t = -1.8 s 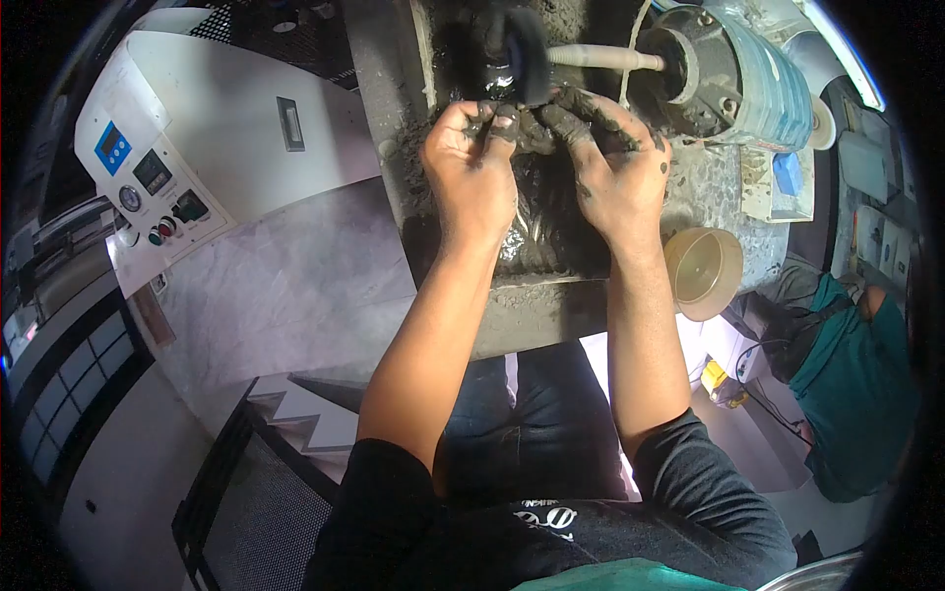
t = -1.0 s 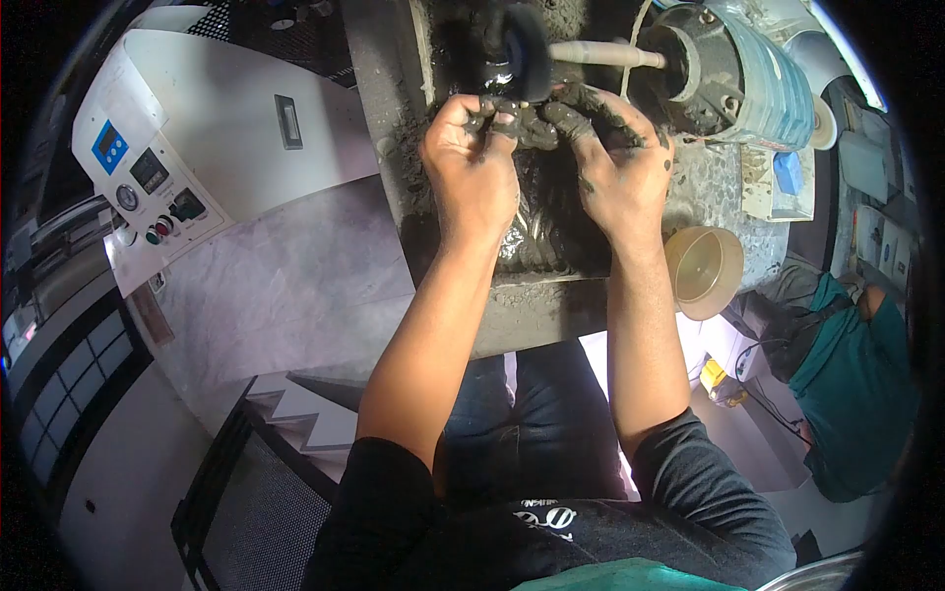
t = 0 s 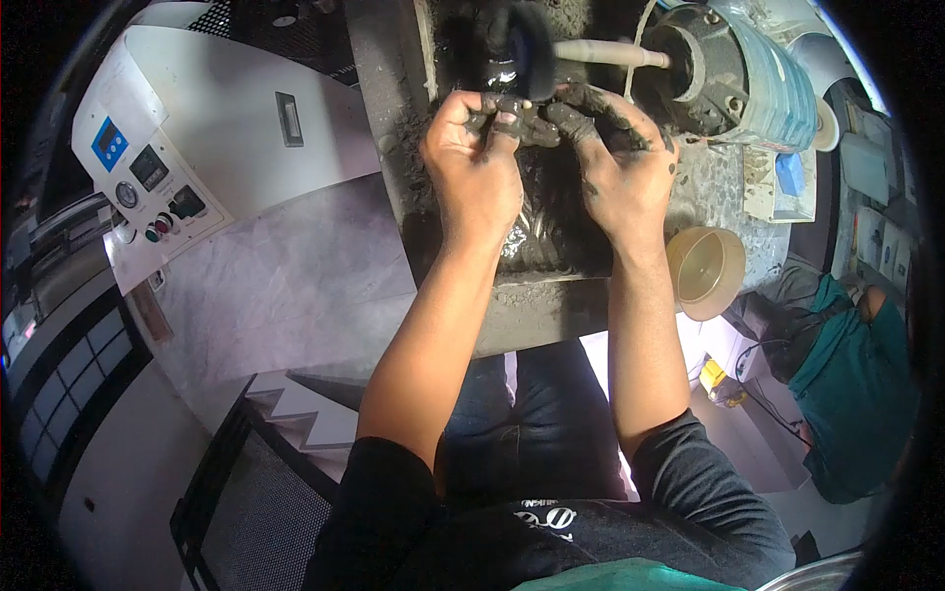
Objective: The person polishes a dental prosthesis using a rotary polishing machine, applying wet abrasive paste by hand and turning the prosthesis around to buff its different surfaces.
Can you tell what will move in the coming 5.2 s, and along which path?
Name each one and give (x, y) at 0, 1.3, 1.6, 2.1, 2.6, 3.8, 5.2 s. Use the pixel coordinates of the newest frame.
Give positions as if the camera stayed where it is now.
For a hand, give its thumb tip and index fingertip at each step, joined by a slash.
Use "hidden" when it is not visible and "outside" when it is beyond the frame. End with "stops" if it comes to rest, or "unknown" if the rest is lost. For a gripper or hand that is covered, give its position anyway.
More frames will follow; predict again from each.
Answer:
left hand: (513, 115)/(508, 109) (499, 112)/(503, 98) (502, 110)/(504, 99) (521, 127)/(512, 111) (517, 130)/(508, 110) (485, 114)/(492, 98) (491, 131)/(489, 115)

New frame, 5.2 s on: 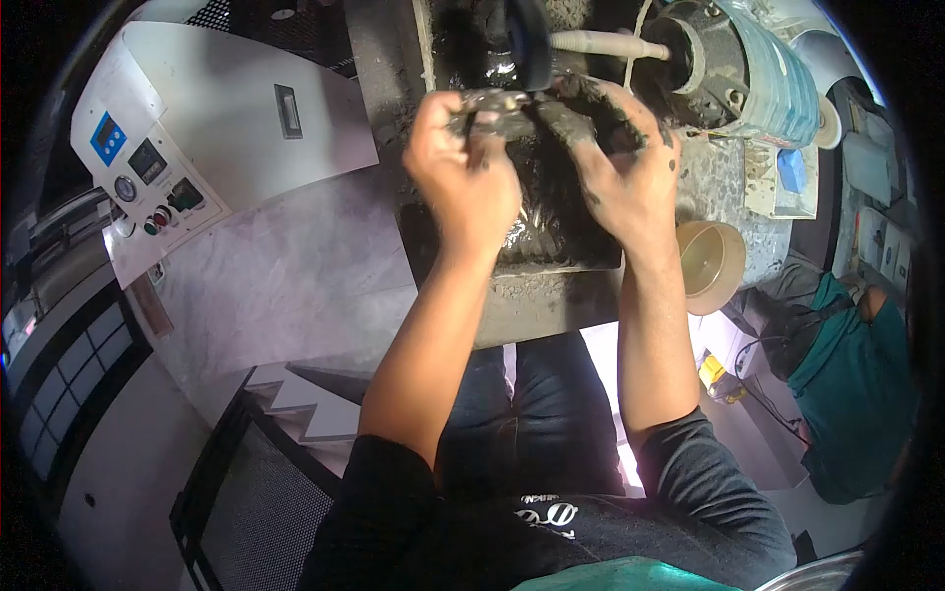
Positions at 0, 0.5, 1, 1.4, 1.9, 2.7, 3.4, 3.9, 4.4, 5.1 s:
paste-covered dental prosthesis: (499, 112) (473, 130) (514, 108) (516, 101) (514, 102) (476, 112) (496, 123) (525, 99) (519, 103) (463, 119)
left hand: (489, 121)/(486, 105) (459, 144)/(459, 131) (502, 113)/(506, 104) (501, 106)/(503, 84) (502, 104)/(502, 95) (457, 123)/(455, 108) (472, 130)/(481, 111) (501, 105)/(510, 79) (497, 106)/(501, 83) (446, 133)/(445, 111)
right hand: (582, 132)/(592, 86) (524, 230)/(509, 199) (571, 145)/(578, 100) (574, 130)/(572, 89) (574, 127)/(575, 90) (552, 175)/(525, 136) (586, 177)/(586, 138) (577, 121)/(573, 83) (575, 128)/(576, 91) (511, 247)/(487, 213)

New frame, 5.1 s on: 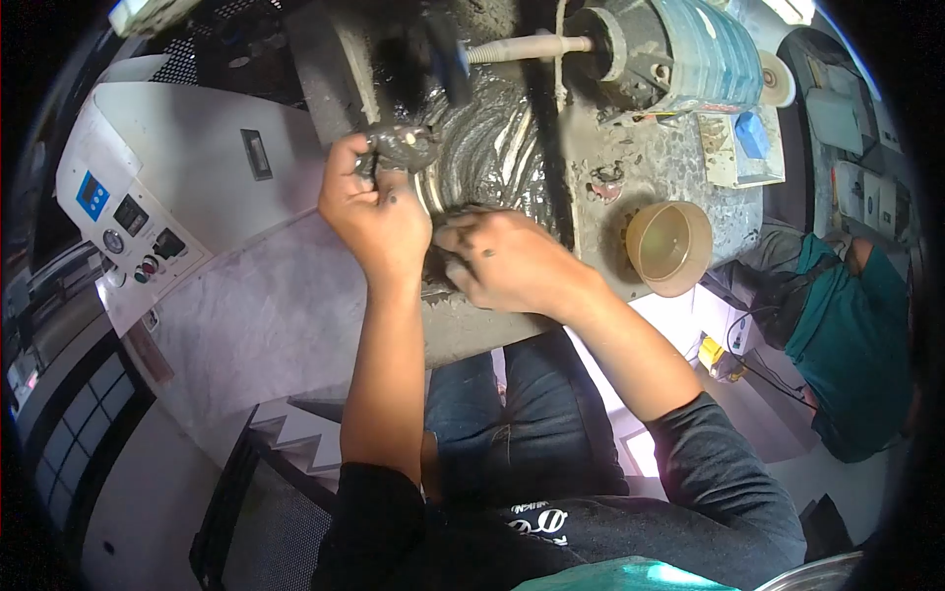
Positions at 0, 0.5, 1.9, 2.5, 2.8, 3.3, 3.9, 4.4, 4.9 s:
paste-covered dental prosthesis: (402, 145) (420, 141) (453, 121) (437, 128) (449, 131) (446, 120) (423, 131) (416, 155) (452, 138)
left hand: (390, 160)/(383, 140) (407, 151)/(409, 133) (437, 127)/(436, 109) (436, 135)/(431, 118) (431, 151)/(438, 126) (433, 126)/(432, 113) (409, 145)/(406, 119) (407, 160)/(401, 147) (439, 154)/(439, 128)
right hand: (465, 258)/(440, 229) (536, 147)/(514, 116) (508, 131)/(498, 99) (515, 134)/(506, 94) (503, 164)/(487, 112) (504, 131)/(489, 95) (500, 136)/(496, 95) (500, 287)/(478, 252) (506, 178)/(481, 123)

